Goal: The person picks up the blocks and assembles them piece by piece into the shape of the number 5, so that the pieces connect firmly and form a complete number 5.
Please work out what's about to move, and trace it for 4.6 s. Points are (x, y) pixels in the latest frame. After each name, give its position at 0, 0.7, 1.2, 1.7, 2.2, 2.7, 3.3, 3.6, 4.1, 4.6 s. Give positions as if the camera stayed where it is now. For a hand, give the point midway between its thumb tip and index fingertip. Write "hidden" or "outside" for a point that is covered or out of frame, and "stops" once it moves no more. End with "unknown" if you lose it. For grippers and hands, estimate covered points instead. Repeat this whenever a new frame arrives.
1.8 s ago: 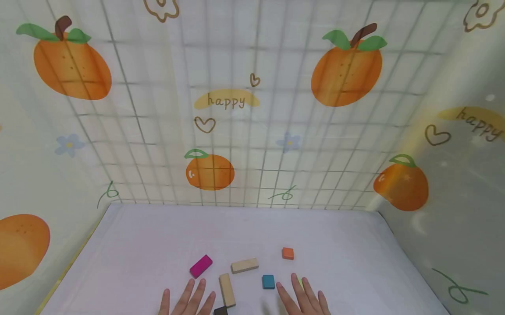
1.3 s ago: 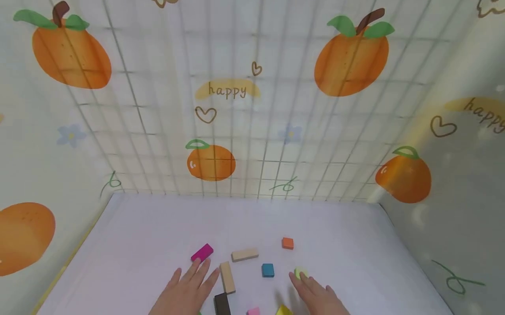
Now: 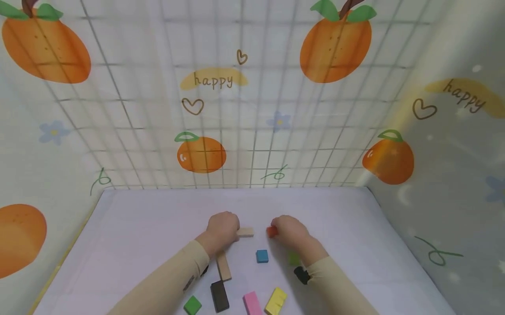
orange square block: (271, 232) (261, 230) stops
long plain wooden block: (223, 265) (223, 265) (223, 265) (223, 265) (225, 265) (224, 247) (226, 240) stops
left hand: (253, 233) (256, 231) (256, 231) (257, 231) (242, 258) (238, 251) (238, 243) stops
right hand: (289, 229) (278, 230) (278, 229) (278, 229) (279, 247) (270, 281) (265, 283) stops

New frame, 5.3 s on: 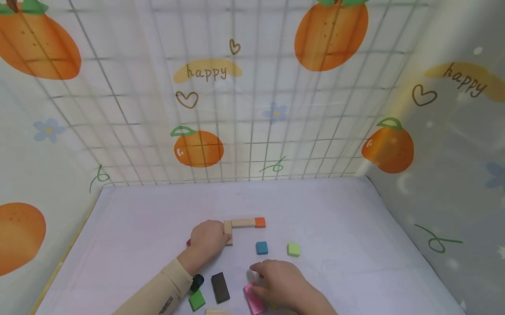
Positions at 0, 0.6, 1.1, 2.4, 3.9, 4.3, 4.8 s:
long plain wooden block: (228, 233) (229, 247) (247, 272) (263, 257) stops
magenta rectangular block: (189, 242) (189, 242) (198, 239) (222, 230) stops
pink rectangular block: (253, 299) (253, 299) (253, 299) (250, 298) (246, 295) (244, 293) (241, 285)
green square block: (196, 300) (198, 303) (202, 312) stops
left hand: (242, 235) (243, 251) (212, 239) (236, 232) (241, 234) (239, 236) (244, 263)
right hand: (265, 276) (264, 274) (263, 273) (264, 294) (262, 292) stops

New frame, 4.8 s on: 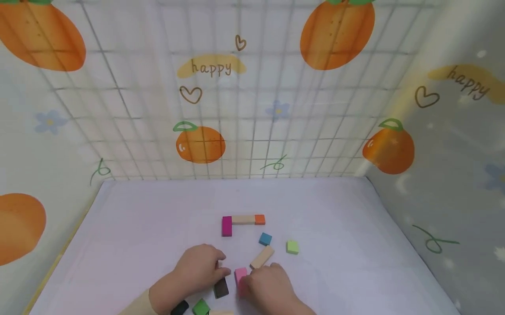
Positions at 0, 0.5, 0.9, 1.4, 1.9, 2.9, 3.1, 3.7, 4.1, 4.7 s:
pink rectangular block: (241, 282) (235, 267) (226, 255) (225, 251) (225, 250) (225, 249) (227, 248) stops
left hand: (244, 260) (241, 265) (238, 271) stops
right hand: (261, 286) (258, 274) (250, 263) (247, 258) (248, 258) stops

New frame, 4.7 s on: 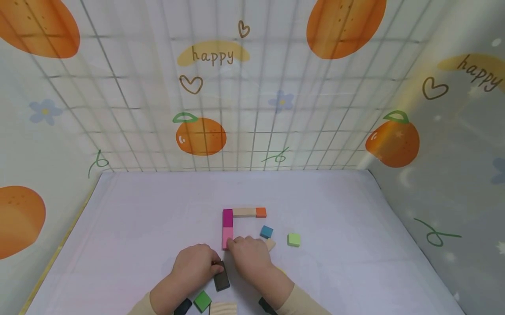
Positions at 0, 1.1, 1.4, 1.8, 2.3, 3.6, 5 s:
long plain wooden block: (270, 244) (270, 244) (260, 253) (252, 248) (243, 246) (240, 245) (247, 243)
blue square block: (267, 232) (293, 232) (296, 236) (296, 236) (296, 236) (296, 236) (291, 237)
right hand: (250, 248) (302, 240) (281, 245) (271, 246) (263, 243) (260, 241) (300, 230)

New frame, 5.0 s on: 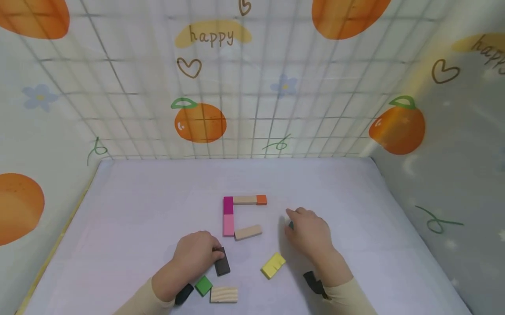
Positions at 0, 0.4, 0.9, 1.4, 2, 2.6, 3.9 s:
blue square block: (292, 226) (289, 228) (273, 229) (270, 229) stops
lime green square block: hidden hidden hidden hidden hidden (288, 235) (299, 234)
yellow rectangular block: (273, 265) (273, 265) (273, 265) (273, 265) (273, 265) (273, 265) (269, 253)
right hand: (301, 219) (306, 228) (290, 230) (287, 231) (285, 233) (297, 232) (286, 252)

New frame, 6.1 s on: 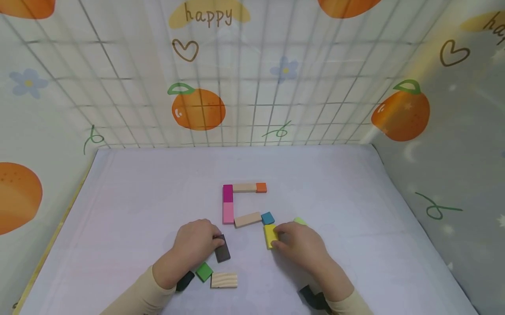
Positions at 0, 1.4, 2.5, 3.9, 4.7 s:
dark brown rectangular block: (222, 248) (222, 248) (222, 248) (258, 298) (262, 267)
left hand: (239, 238) (239, 238) (239, 238) (268, 294) (270, 274)
right hand: (288, 236) (289, 234) (286, 237) (320, 226) (317, 226)

